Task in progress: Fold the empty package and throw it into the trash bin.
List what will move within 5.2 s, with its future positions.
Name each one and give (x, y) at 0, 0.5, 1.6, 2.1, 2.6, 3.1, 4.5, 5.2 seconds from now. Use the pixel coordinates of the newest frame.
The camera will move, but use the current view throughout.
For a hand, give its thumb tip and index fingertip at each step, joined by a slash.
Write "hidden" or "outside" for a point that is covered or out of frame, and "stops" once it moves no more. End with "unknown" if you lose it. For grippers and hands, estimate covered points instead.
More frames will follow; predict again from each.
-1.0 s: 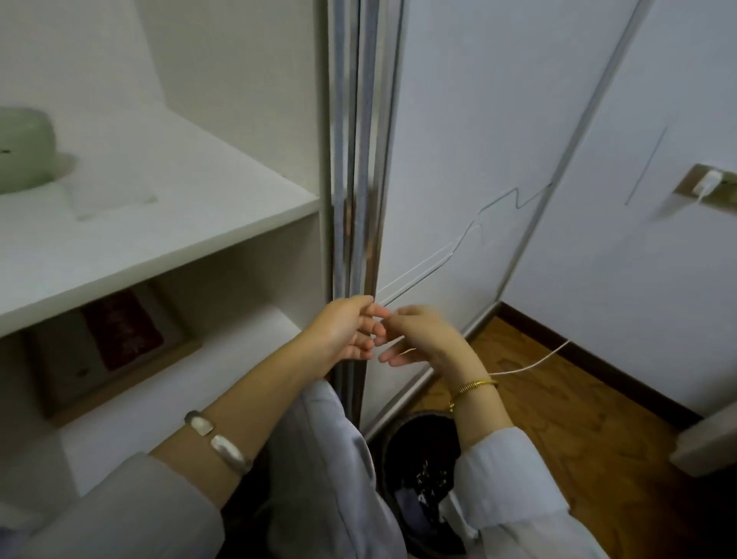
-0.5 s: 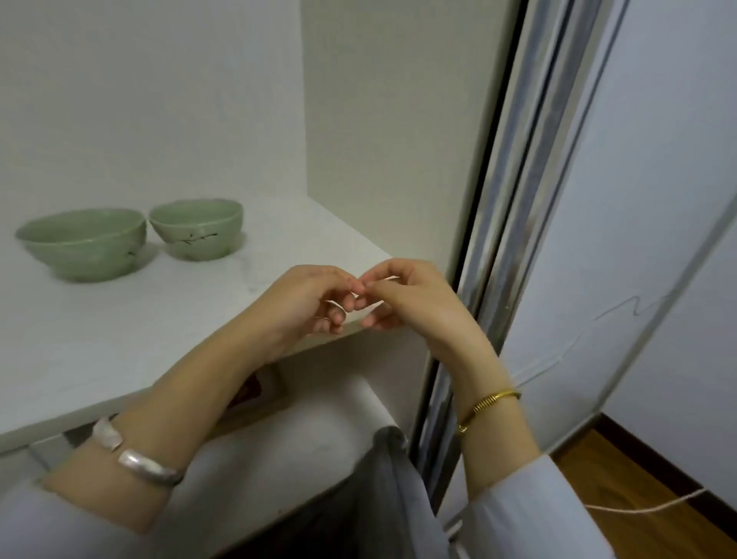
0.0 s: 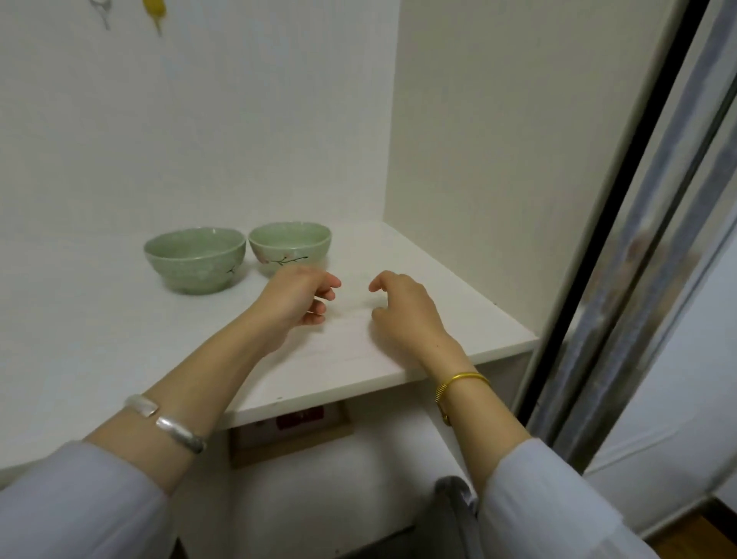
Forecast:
translucent empty plastic package: (355, 294) (352, 293) (351, 244) (344, 245) (355, 255) (380, 264) outside hidden
left hand: (329, 279)/(342, 284) (324, 295)/(337, 269) (332, 242)/(344, 238) (318, 258)/(333, 246) (334, 263)/(345, 254) (359, 260)/(363, 256) outside outside
right hand: (384, 304)/(371, 284) (388, 286)/(378, 285) (367, 248)/(365, 250) (374, 259)/(356, 255) (389, 258)/(371, 255) (397, 252)/(398, 229) outside outside

